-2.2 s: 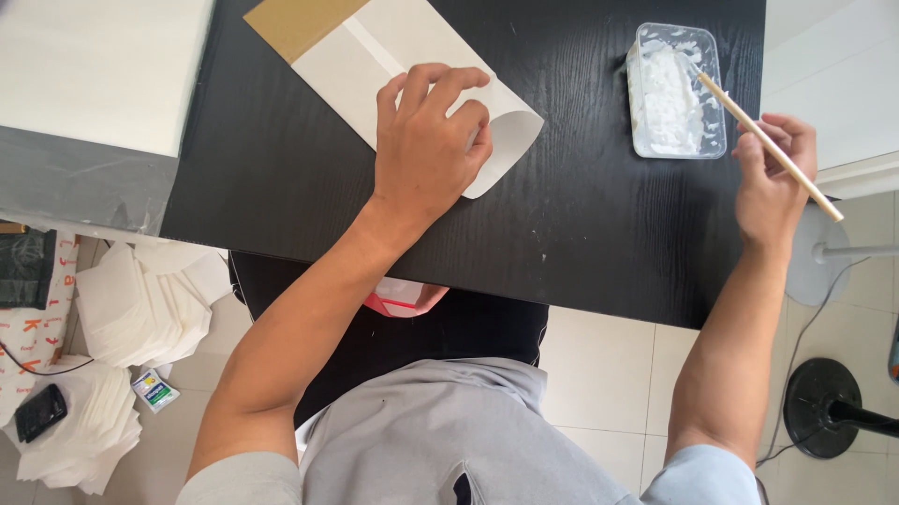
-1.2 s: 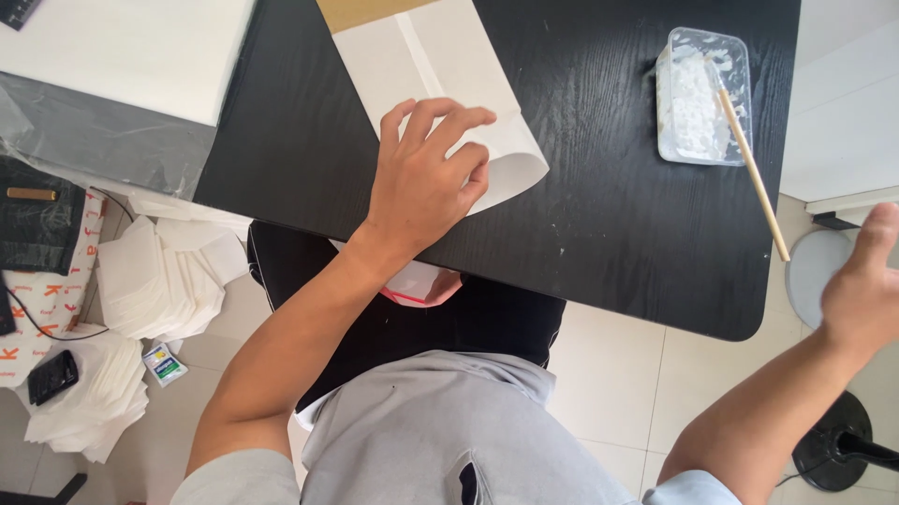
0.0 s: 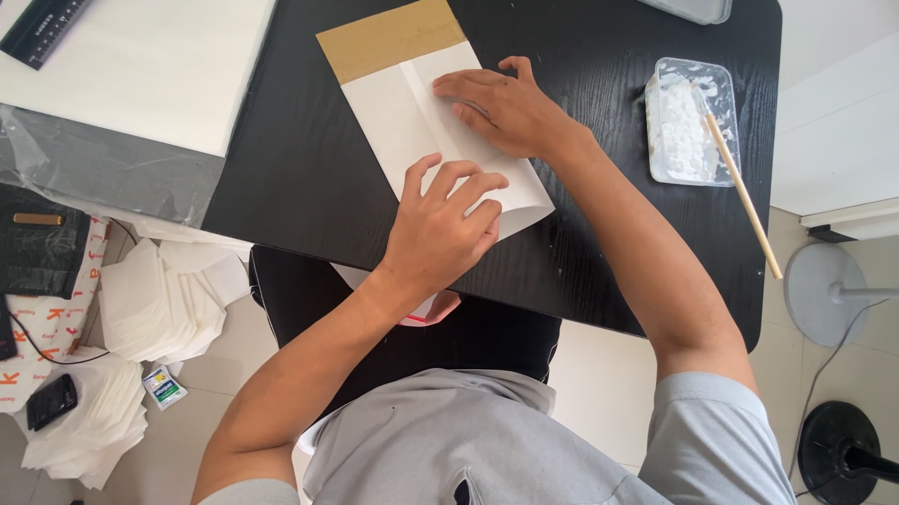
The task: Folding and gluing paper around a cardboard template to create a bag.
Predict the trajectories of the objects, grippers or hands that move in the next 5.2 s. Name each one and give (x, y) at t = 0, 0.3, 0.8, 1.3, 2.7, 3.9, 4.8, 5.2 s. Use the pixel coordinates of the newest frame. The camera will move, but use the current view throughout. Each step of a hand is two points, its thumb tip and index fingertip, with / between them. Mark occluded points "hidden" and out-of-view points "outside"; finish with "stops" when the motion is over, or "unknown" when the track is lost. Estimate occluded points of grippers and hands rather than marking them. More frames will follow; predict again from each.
white paper bag on cardboard template: (435, 123) (439, 114) (445, 102) (448, 99) (448, 101) (448, 102) (438, 85) (442, 85)
left hand: (486, 201)/(483, 218) (503, 226)/(497, 243) (376, 296)/(380, 283) (346, 255)/(345, 264) (280, 245)/(284, 261) (401, 105)/(431, 101) (407, 104)/(417, 103) (414, 136)/(414, 123)
right hand: (461, 103)/(437, 93) (461, 100)/(445, 85) (477, 88)/(461, 65) (476, 86)/(464, 61) (484, 83)/(475, 56) (482, 231)/(457, 198) (471, 210)/(449, 182) (469, 193)/(456, 185)

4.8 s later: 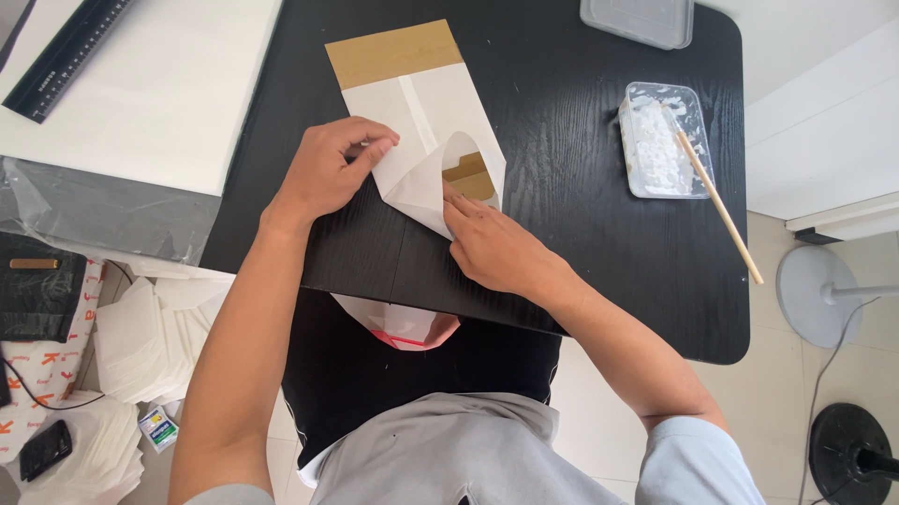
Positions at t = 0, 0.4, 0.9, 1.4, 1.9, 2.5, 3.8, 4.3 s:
white paper bag on cardboard template: (419, 123) (421, 124) (422, 123) (417, 124) (421, 125) (425, 127) (430, 135) (434, 146)
left hand: (390, 142)/(400, 141) (399, 171)/(398, 159) (401, 175)/(396, 163) (396, 175)/(395, 163) (394, 171)/(395, 162) (398, 172)/(399, 174) (394, 175)/(400, 172) (397, 185)/(401, 184)
right hand: (457, 237)/(435, 212) (453, 223)/(440, 215) (456, 223)/(435, 197) (514, 156)/(498, 150) (488, 150)/(481, 139) (489, 155)/(485, 149) (493, 171)/(488, 158) (485, 179)/(484, 171)

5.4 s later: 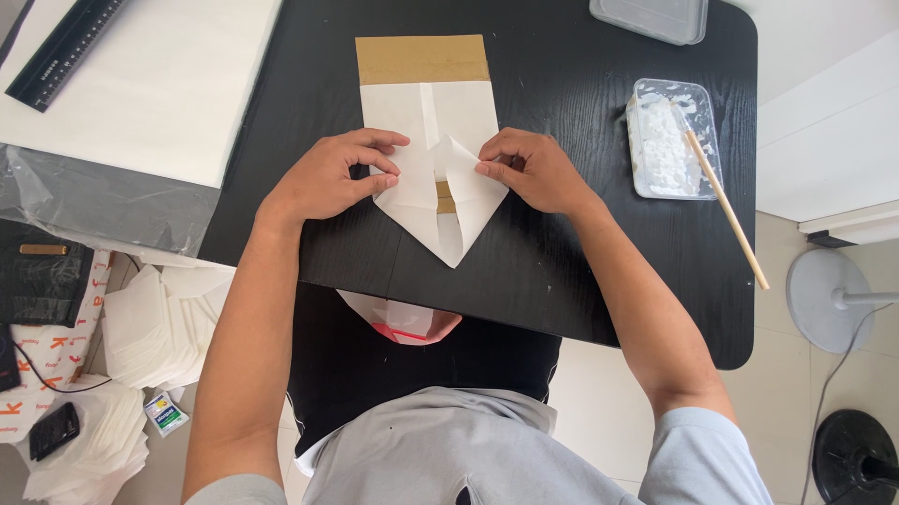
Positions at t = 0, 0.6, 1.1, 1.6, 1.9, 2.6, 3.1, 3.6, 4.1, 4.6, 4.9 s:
left hand: (395, 181)/(399, 181) (396, 179)/(400, 179) (395, 178)/(398, 181) (394, 177)/(395, 182) (394, 178)/(399, 176) (397, 180)/(402, 179) (396, 177)/(399, 182) (393, 174)/(397, 174) (404, 161)/(406, 164) (458, 174)/(431, 120) (436, 147)/(439, 133)
right hand: (477, 164)/(473, 161) (471, 153)/(466, 149) (450, 131)/(450, 132) (474, 134)/(469, 132) (486, 165)/(485, 159) (479, 162)/(477, 158) (457, 132)/(456, 134) (484, 168)/(482, 156) (483, 166)/(481, 150) (480, 161)/(477, 156) (481, 162)/(477, 159)

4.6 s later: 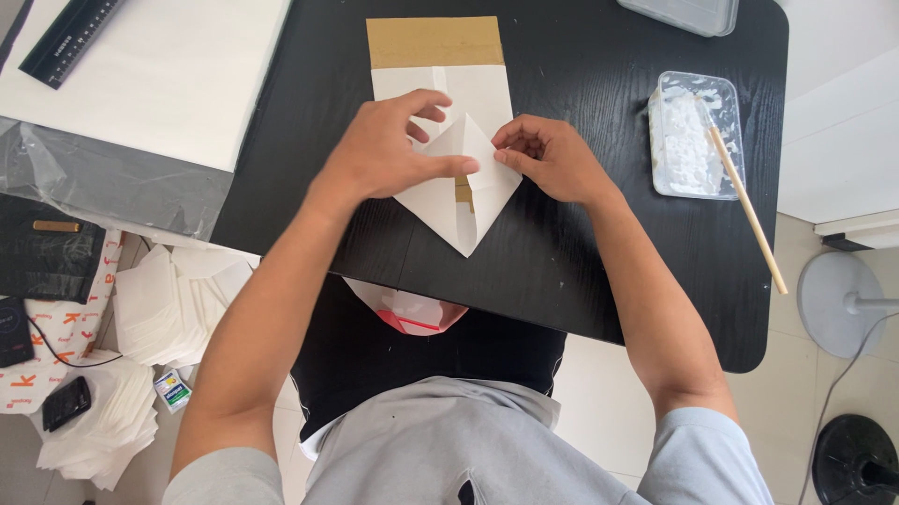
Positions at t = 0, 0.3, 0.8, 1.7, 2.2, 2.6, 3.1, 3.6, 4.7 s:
left hand: (476, 165)/(450, 108) (453, 137)/(456, 121) (447, 119)/(453, 123) (461, 114)/(460, 101) (397, 316)/(406, 288) (414, 289)/(409, 276) (433, 251)/(435, 241) (451, 254)/(459, 245) (408, 353)/(430, 347)

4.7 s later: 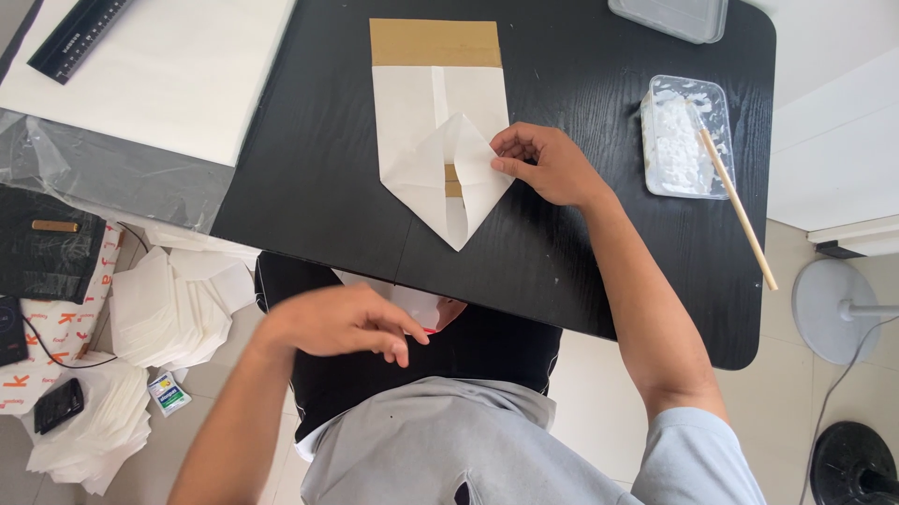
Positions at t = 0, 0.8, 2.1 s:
left hand: (403, 346)/(425, 341) (403, 146)/(407, 148) (427, 126)/(431, 132)

